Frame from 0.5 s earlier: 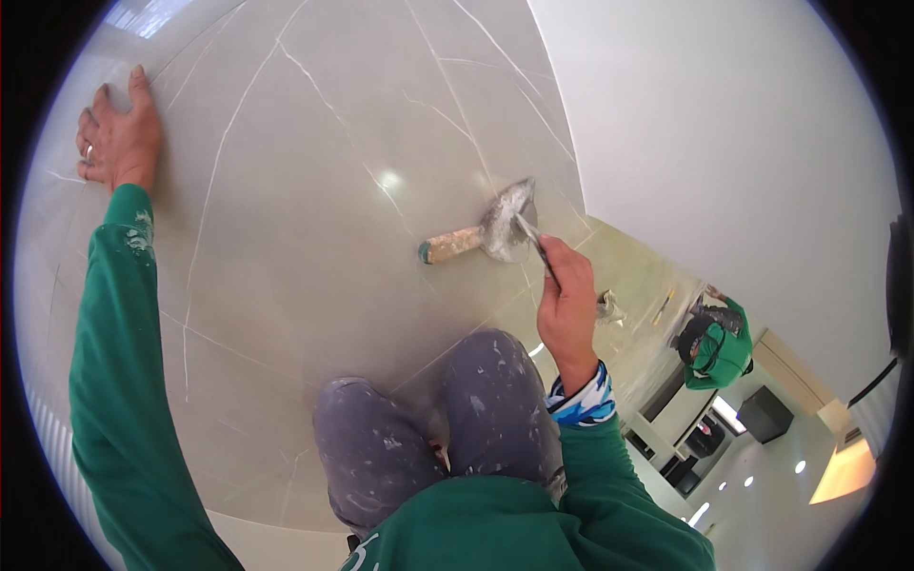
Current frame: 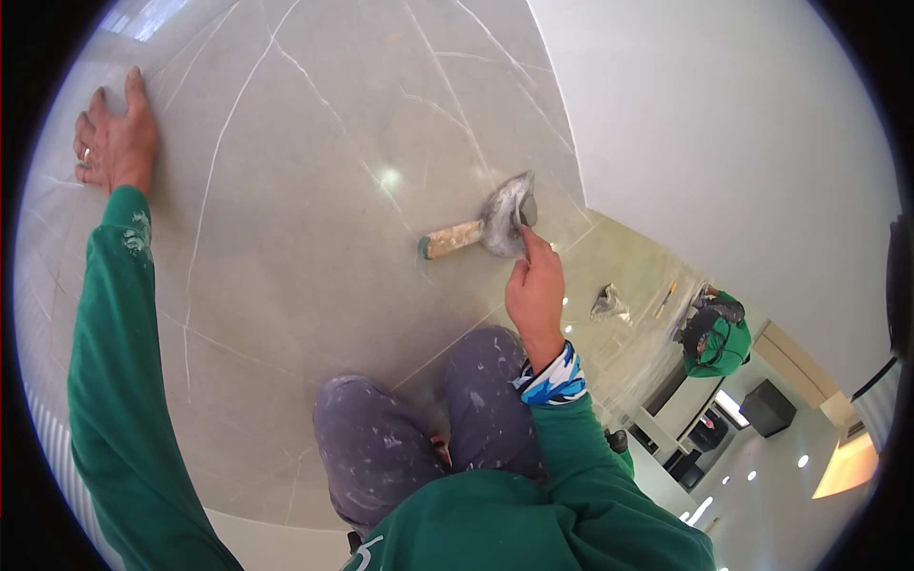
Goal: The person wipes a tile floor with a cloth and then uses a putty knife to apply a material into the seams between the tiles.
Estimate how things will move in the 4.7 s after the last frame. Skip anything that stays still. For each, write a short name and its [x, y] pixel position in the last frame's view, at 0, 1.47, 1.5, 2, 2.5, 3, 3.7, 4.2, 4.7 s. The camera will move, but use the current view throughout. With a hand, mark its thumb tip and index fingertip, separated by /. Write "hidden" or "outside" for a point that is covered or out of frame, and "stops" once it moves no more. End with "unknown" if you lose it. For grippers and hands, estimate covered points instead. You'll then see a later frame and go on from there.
black-handled putty knife: [521, 228] outside outside outside outside outside outside outside outside
right hand: [525, 261]/[524, 228] outside outside outside outside outside outside outside outside

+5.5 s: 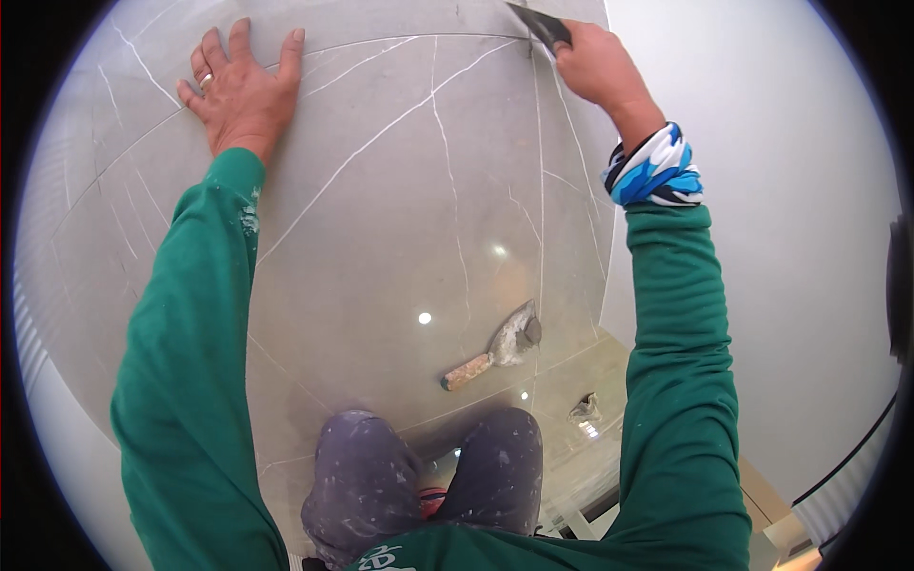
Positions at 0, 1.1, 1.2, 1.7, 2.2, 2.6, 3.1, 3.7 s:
black-handled putty knife: [543, 27] [494, 35] [421, 33] [514, 29] [560, 47] [463, 29] [357, 41] [587, 103]
right hand: [561, 43]/[557, 29] [500, 54]/[500, 52] [445, 59]/[447, 59] [552, 48]/[534, 28] [561, 67]/[557, 48] [468, 58]/[475, 58] [375, 75]/[388, 69] [590, 119]/[578, 115]

